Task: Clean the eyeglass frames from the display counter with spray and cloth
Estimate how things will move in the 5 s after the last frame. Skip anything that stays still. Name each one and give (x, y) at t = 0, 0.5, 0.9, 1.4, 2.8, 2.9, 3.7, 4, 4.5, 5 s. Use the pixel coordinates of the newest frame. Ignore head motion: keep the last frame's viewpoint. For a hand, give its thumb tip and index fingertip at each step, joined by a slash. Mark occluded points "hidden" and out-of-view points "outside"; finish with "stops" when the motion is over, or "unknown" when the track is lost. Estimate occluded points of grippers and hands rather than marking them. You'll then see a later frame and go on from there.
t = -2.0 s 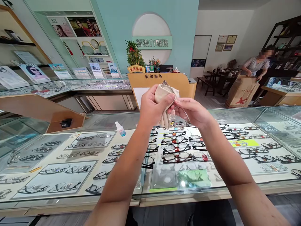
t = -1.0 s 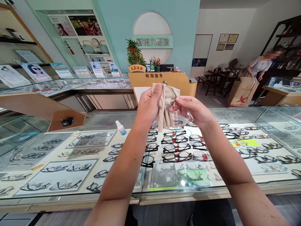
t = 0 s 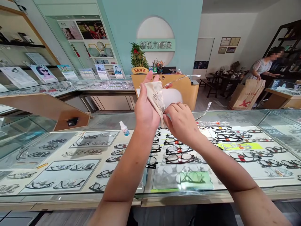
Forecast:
beige cleaning cloth: (156, 99) (143, 91) (165, 103) (157, 98) (151, 95) (150, 95) (149, 96) (149, 96) (153, 97) (150, 95)
clear-framed eyeglasses: (166, 108) (183, 106) (189, 105) (188, 95) (181, 78) (182, 79) (182, 79) (179, 80) (178, 82) (181, 79)
left hand: (142, 80)/(151, 69) (138, 76)/(145, 75) (189, 110)/(178, 85) (180, 105)/(167, 74) (175, 94)/(153, 70) (174, 93)/(153, 70) (175, 95)/(152, 71) (176, 95)/(151, 71) (179, 98)/(154, 69) (173, 93)/(152, 70)
right hand: (163, 115)/(164, 117) (185, 104)/(183, 112) (192, 100)/(191, 109) (220, 82)/(215, 83) (198, 95)/(209, 71) (198, 94)/(210, 71) (198, 95)/(205, 72) (197, 96)/(199, 77) (194, 98)/(193, 81) (197, 94)/(205, 73)

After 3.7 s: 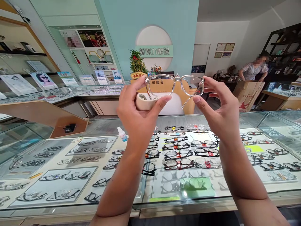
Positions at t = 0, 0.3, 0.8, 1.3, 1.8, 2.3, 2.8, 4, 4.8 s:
beige cleaning cloth: (145, 102) (145, 102) (149, 103) (146, 100) (148, 100) (148, 100) (152, 103) stops
left hand: (171, 100)/(148, 77) (172, 100)/(147, 78) (175, 103)/(149, 76) (169, 98)/(148, 77) (170, 98)/(151, 78) (170, 99)/(151, 77) (177, 104)/(151, 78) (174, 100)/(151, 75) (172, 100)/(148, 72)
right hand: (194, 99)/(200, 77) (193, 101)/(194, 82) (190, 102)/(189, 85) (193, 99)/(200, 78) (195, 98)/(204, 76) (194, 98)/(204, 73) (197, 99)/(202, 77) (197, 100)/(211, 72) (201, 99)/(217, 67)

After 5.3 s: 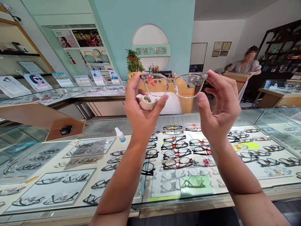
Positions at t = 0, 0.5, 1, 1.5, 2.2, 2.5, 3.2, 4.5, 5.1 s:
beige cleaning cloth: (148, 102) (147, 104) (149, 104) (151, 104) (150, 106) (150, 105) (165, 129) hidden (151, 133)
clear-framed eyeglasses: (172, 83) (174, 84) (175, 88) (177, 89) (176, 91) (176, 89) (180, 94) (196, 156) (198, 138)
left hand: (168, 99)/(143, 72) (170, 100)/(140, 75) (171, 100)/(146, 76) (174, 105)/(148, 77) (174, 102)/(146, 85) (168, 97)/(147, 87) (170, 92)/(179, 101) unknown
right hand: (200, 97)/(205, 72) (206, 90)/(204, 75) (208, 89)/(205, 81) (210, 86)/(203, 81) (205, 86)/(201, 87) (207, 84)/(203, 87) (181, 106)/(177, 103) (200, 131)/(200, 131) (200, 136)/(200, 137)

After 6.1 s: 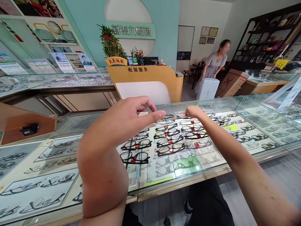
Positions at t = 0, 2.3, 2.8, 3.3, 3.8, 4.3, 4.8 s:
beige cleaning cloth: (142, 114) (120, 117) (128, 113) (121, 116) (130, 110) (115, 81) (140, 93)
black-framed eyeglasses: hidden (149, 86) (151, 86) (152, 87) (161, 88) (168, 95) (176, 82)
left hand: (166, 112)/(154, 116) (153, 88)/(146, 86) (156, 89)/(149, 88) (158, 88)/(152, 88) (161, 90)/(157, 91) (133, 81)/(135, 80) (155, 90)/(157, 84)

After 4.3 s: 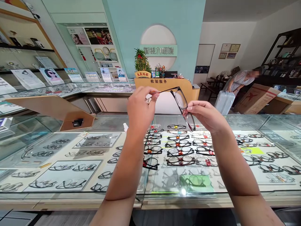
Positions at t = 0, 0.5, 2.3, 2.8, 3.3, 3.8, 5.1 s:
beige cleaning cloth: (149, 98) (166, 109) hidden hidden (110, 161) stops
black-framed eyeglasses: (184, 109) (192, 99) (200, 118) (198, 119) (184, 124) (172, 130) (180, 125)
small white spray bottle: (126, 128) (126, 128) hidden (134, 124) (161, 131) (162, 133) (164, 131)
left hand: (158, 95)/(160, 95) (174, 104)/(176, 100) unknown
right hand: (185, 108)/(187, 112) (195, 99)/(195, 101) (202, 118)/(199, 120) (201, 118)/(197, 120) (183, 125)/(184, 126) (173, 132)/(175, 135) (180, 125)/(182, 127)

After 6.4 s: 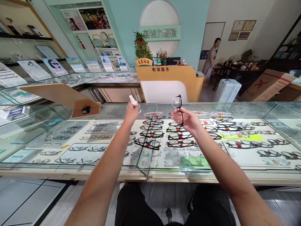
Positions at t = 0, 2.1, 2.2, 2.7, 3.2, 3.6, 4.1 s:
beige cleaning cloth: hidden (164, 101) (169, 97) (168, 101) (173, 96) (179, 99) (186, 97)
black-framed eyeglasses: (179, 110) (194, 80) (198, 70) (190, 76) (189, 76) (192, 76) (195, 78)
small white spray bottle: (135, 104) (130, 113) stops
left hand: (139, 106)/(138, 104) (167, 85)/(166, 95) (171, 79)/(169, 89) (174, 82)/(172, 89) (175, 80)/(169, 93) (180, 79)/(173, 91) (192, 88)/(186, 93)
right hand: (180, 108)/(179, 111) (197, 78)/(195, 82) (200, 70)/(199, 75) (191, 74)/(191, 79) (190, 74)/(188, 77) (191, 74)/(190, 77) (198, 72)/(195, 75)

